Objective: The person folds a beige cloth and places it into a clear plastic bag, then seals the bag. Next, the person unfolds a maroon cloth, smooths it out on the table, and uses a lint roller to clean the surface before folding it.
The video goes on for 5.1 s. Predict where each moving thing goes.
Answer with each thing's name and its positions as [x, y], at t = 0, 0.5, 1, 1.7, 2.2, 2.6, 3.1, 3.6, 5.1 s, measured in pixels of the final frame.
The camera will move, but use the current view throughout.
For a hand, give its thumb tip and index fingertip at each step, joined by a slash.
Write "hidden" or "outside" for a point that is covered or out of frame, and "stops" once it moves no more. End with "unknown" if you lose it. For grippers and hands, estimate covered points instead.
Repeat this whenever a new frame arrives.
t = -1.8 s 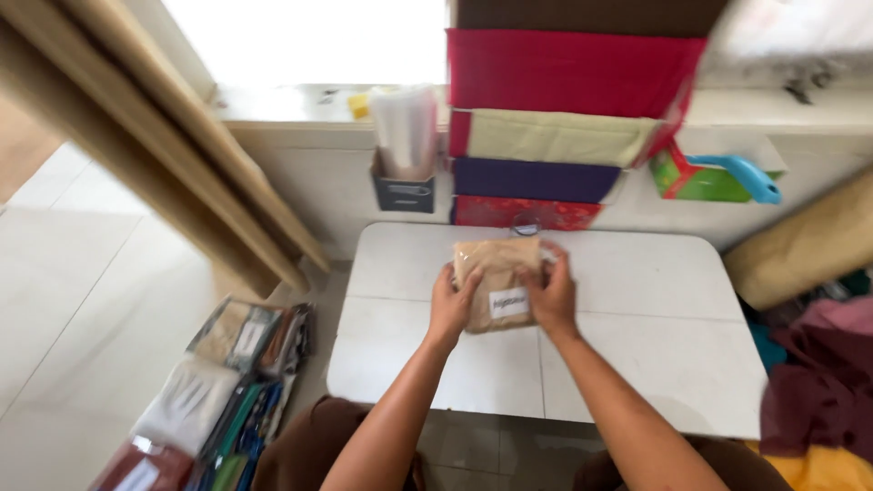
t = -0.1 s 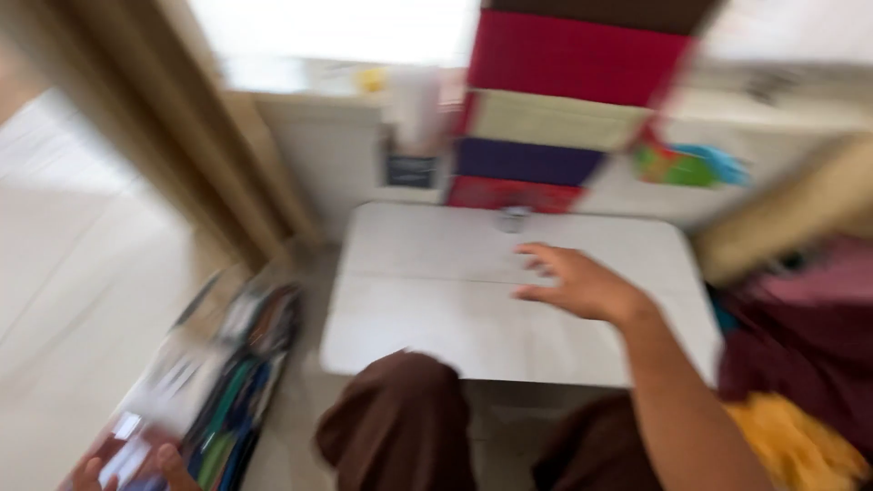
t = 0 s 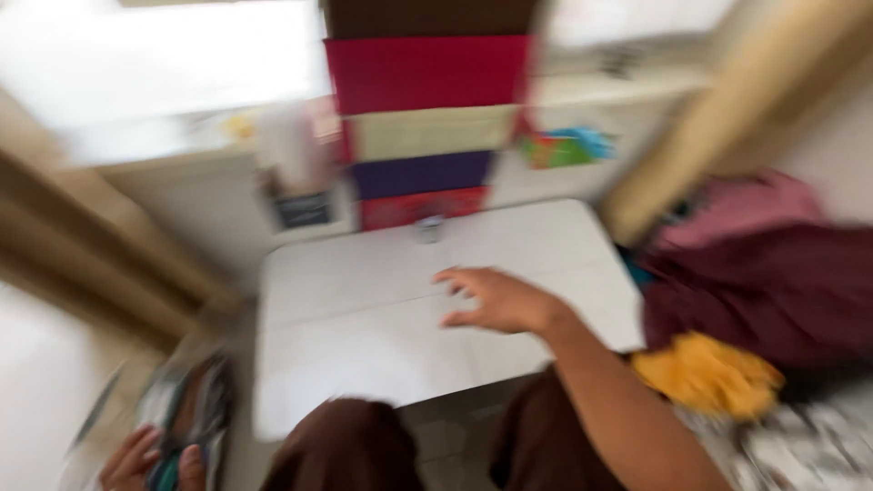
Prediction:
maroon cloth: [771, 293] [771, 293] [795, 206] [447, 241] [469, 216] [453, 190] [438, 201] [424, 210] [403, 218]
left hand: [189, 445]/[152, 437] [421, 302]/[420, 273] [427, 305]/[428, 275] [338, 228]/[362, 244] [287, 200]/[307, 196] [202, 190]/[211, 179] [124, 199]/[141, 195] [201, 219]/[174, 190] [251, 213]/[267, 214]
right hand: [438, 322]/[432, 278] [602, 248]/[624, 239] [641, 220]/[653, 225] [437, 229]/[419, 187] [448, 209]/[439, 181] [453, 199]/[454, 196] [456, 205]/[482, 211] [464, 196]/[462, 185] [487, 174]/[497, 146]

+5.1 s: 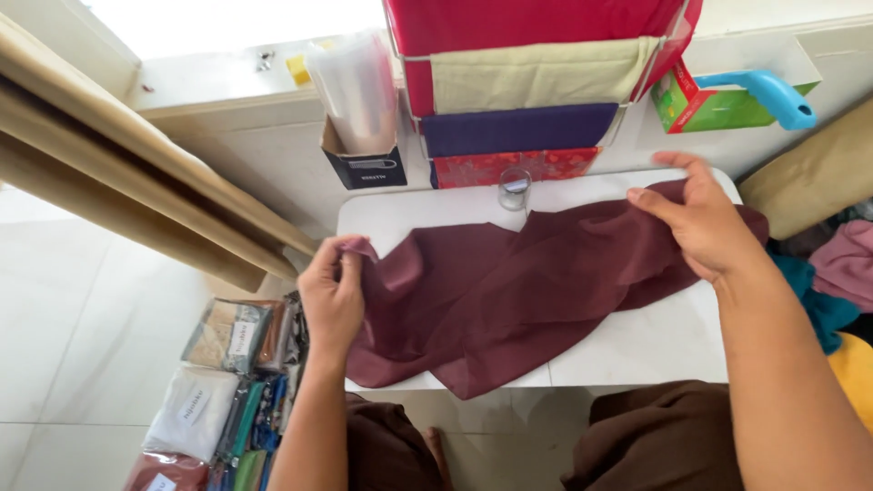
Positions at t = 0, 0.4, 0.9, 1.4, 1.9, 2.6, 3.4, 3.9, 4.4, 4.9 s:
maroon cloth: [525, 289] [546, 298] [592, 248] [587, 259] [583, 261] [588, 269] [554, 274] [472, 299] [496, 278] [540, 322]
left hand: [355, 245]/[371, 244] [455, 285]/[472, 277] [500, 300]/[519, 273] [481, 268]/[471, 277] [486, 275]/[473, 272] [486, 277]/[483, 278] [416, 172]/[422, 181] [51, 217]/[80, 228] [270, 223]/[278, 221] [526, 282]/[529, 271]
right hand: [634, 201]/[653, 160] [529, 261]/[510, 218] [529, 264]/[506, 225] [489, 307]/[497, 226] [488, 285]/[483, 274] [498, 287]/[489, 266] [454, 346]/[463, 283] [507, 354]/[515, 324] [793, 165]/[801, 170] [519, 295]/[513, 271]

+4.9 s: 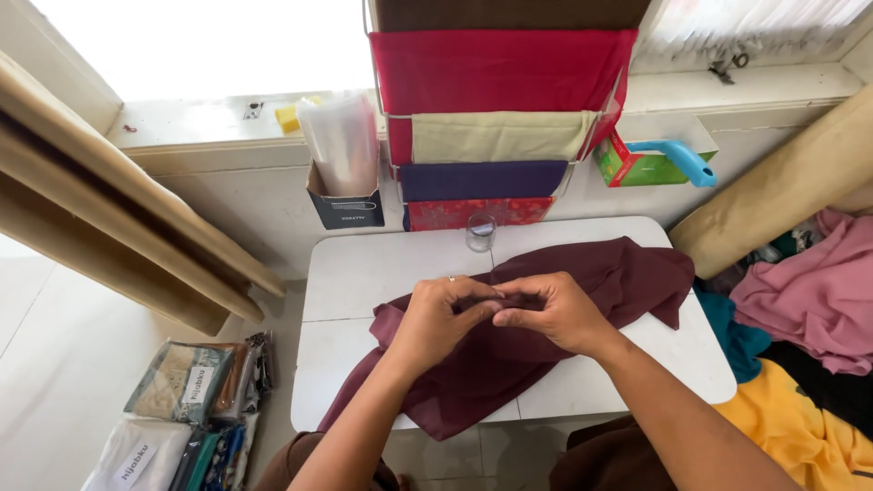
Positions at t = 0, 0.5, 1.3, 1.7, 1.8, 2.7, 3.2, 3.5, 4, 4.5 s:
maroon cloth: [511, 341] [515, 328] [532, 320] [540, 317] [544, 318] [540, 317] [556, 315] [565, 313] [505, 318] [497, 350]
left hand: [498, 305]/[500, 294] [501, 318]/[488, 289] [471, 307]/[475, 309] [502, 325]/[502, 322] [513, 332]/[509, 325] [478, 333]/[426, 333] [463, 345]/[444, 347] [447, 325]/[441, 338] [322, 302]/[325, 310] [378, 277]/[406, 274]
right hand: [492, 317]/[485, 296] [514, 284]/[512, 275] [627, 242]/[628, 237] [652, 217]/[652, 215] [664, 212]/[665, 211] [731, 196]/[732, 205] [783, 198]/[791, 202] [842, 203]/[840, 198] [870, 206]/[858, 188] [659, 226]/[672, 209]

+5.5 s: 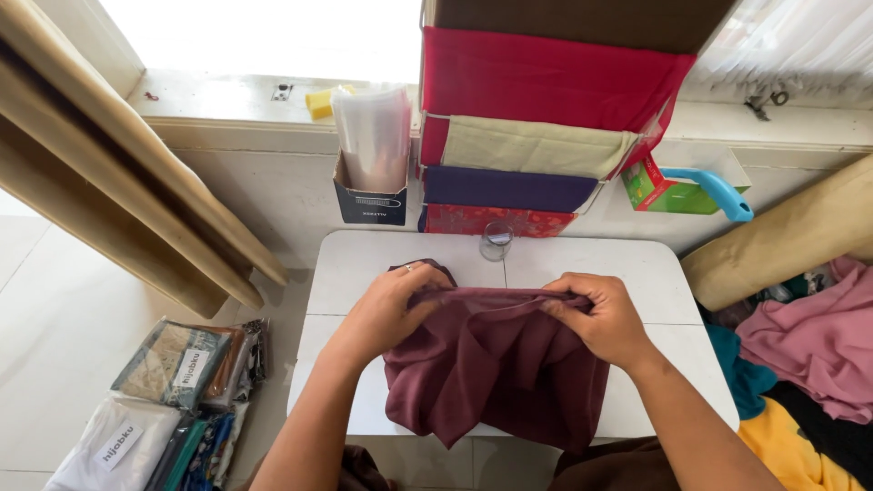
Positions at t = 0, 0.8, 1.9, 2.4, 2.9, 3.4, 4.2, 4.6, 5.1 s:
maroon cloth: [498, 361] [503, 348] [511, 351] [527, 328] [543, 324] [536, 369] [514, 357] [513, 355] [509, 348]
left hand: [433, 308]/[448, 287] [434, 267]/[431, 284] [466, 302]/[470, 281] [386, 283]/[408, 268] [380, 266]/[382, 276] [458, 313]/[435, 315] [469, 305]/[477, 326] [447, 305]/[442, 316] [453, 289]/[463, 291]
right hand: [540, 305]/[535, 302] [566, 288]/[560, 282] [574, 284]/[571, 271] [628, 267]/[627, 253] [697, 240]/[702, 229] [543, 325]/[556, 262] [527, 288]/[509, 288] [568, 272]/[551, 272] [574, 264]/[573, 285]

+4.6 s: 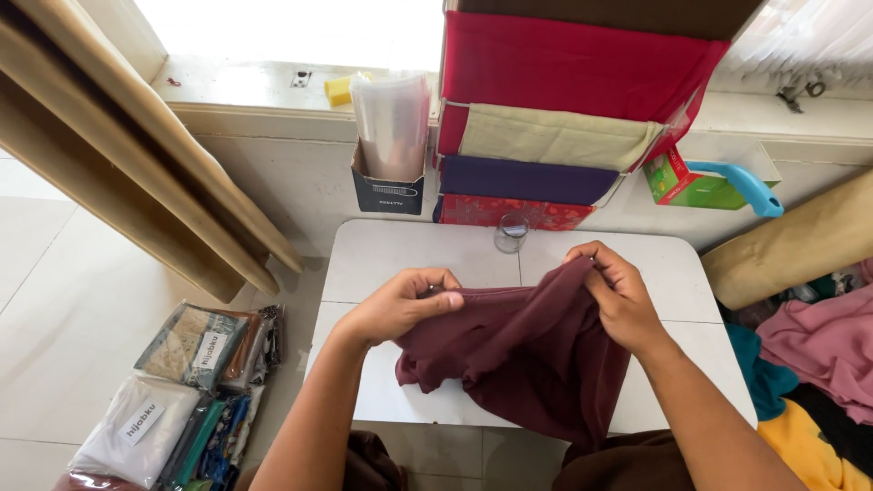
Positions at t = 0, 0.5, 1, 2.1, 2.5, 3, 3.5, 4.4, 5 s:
maroon cloth: [525, 348] [522, 341] [514, 338] [506, 352] [505, 348] [504, 363] [503, 356] [509, 359] [507, 363]
left hand: [460, 297]/[455, 307] [467, 281]/[477, 283] [473, 271]/[484, 249] [477, 267]/[464, 239] [459, 253]/[466, 258] [489, 277]/[487, 270] [513, 301]/[504, 273] [499, 312]/[503, 310] [509, 310]/[513, 299]
right hand: [584, 266]/[566, 265] [590, 258]/[588, 279] [560, 264]/[561, 284] [497, 313]/[504, 302] [525, 295]/[523, 294] [512, 297]/[513, 302] [516, 275]/[498, 281] [499, 305]/[512, 297] [501, 295]/[504, 290]

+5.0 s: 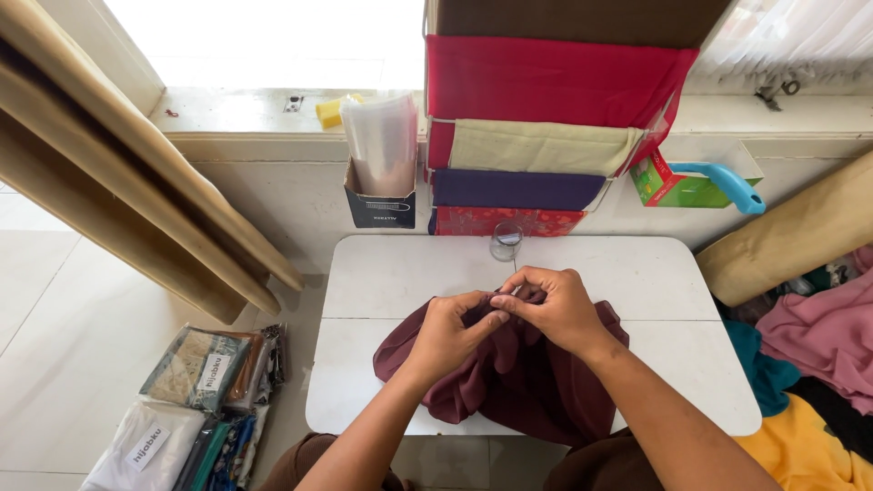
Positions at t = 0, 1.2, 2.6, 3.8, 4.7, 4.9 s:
maroon cloth: [502, 368] [510, 340] [496, 349] [507, 356] [497, 361] [493, 366]
left hand: [502, 316]/[505, 305] [199, 304]/[212, 316] [506, 317]/[513, 309] [506, 331]/[516, 326] [470, 309]/[470, 304] [461, 327]/[459, 315]

